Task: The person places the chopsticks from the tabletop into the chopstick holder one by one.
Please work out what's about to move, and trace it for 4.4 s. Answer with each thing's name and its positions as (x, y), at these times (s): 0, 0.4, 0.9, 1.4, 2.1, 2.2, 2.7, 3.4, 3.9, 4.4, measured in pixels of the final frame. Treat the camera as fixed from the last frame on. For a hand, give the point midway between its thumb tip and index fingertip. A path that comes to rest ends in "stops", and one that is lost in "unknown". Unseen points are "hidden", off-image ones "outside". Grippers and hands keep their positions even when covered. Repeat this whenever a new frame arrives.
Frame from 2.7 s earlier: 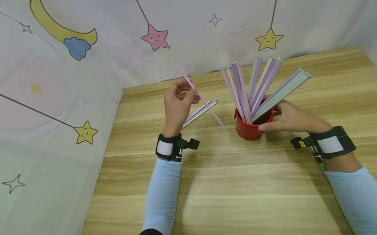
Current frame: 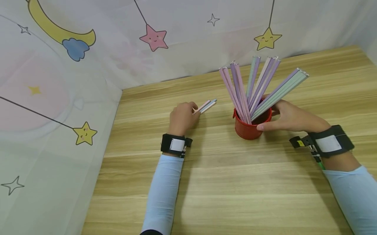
pinkish-white chopstick: (192, 119) (193, 120) (198, 125) (210, 115) (197, 87) (201, 88) (220, 91) (230, 93) stops
left hand: (195, 110) (194, 117) (199, 122) (208, 107) (190, 86) (195, 87) (215, 93) (212, 95) (197, 104) (193, 118)

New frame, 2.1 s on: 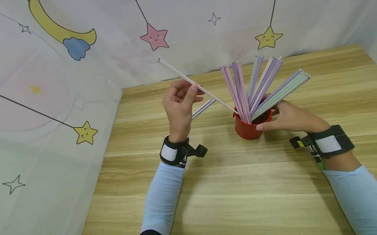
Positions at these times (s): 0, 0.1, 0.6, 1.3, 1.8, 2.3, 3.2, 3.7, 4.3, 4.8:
pinkish-white chopstick: (199, 87) (203, 88) (222, 91) (232, 92) stops
blue chopstick: (193, 117) (193, 117) (193, 117) (193, 117) (193, 117) (194, 119) (205, 99) (181, 82) (217, 93) (265, 109)
left hand: (192, 85) (196, 86) (216, 92) (214, 95) (198, 103) (194, 118) (200, 104) (185, 88) (220, 99) (255, 116)

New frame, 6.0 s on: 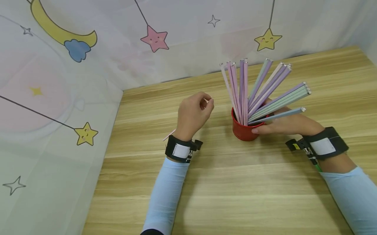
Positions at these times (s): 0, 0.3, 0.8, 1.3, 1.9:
pink chopstick: (187, 121) (187, 121) (190, 123) (201, 99) (216, 90)
left hand: (207, 101) (190, 113) (191, 118) (197, 97) (212, 91)

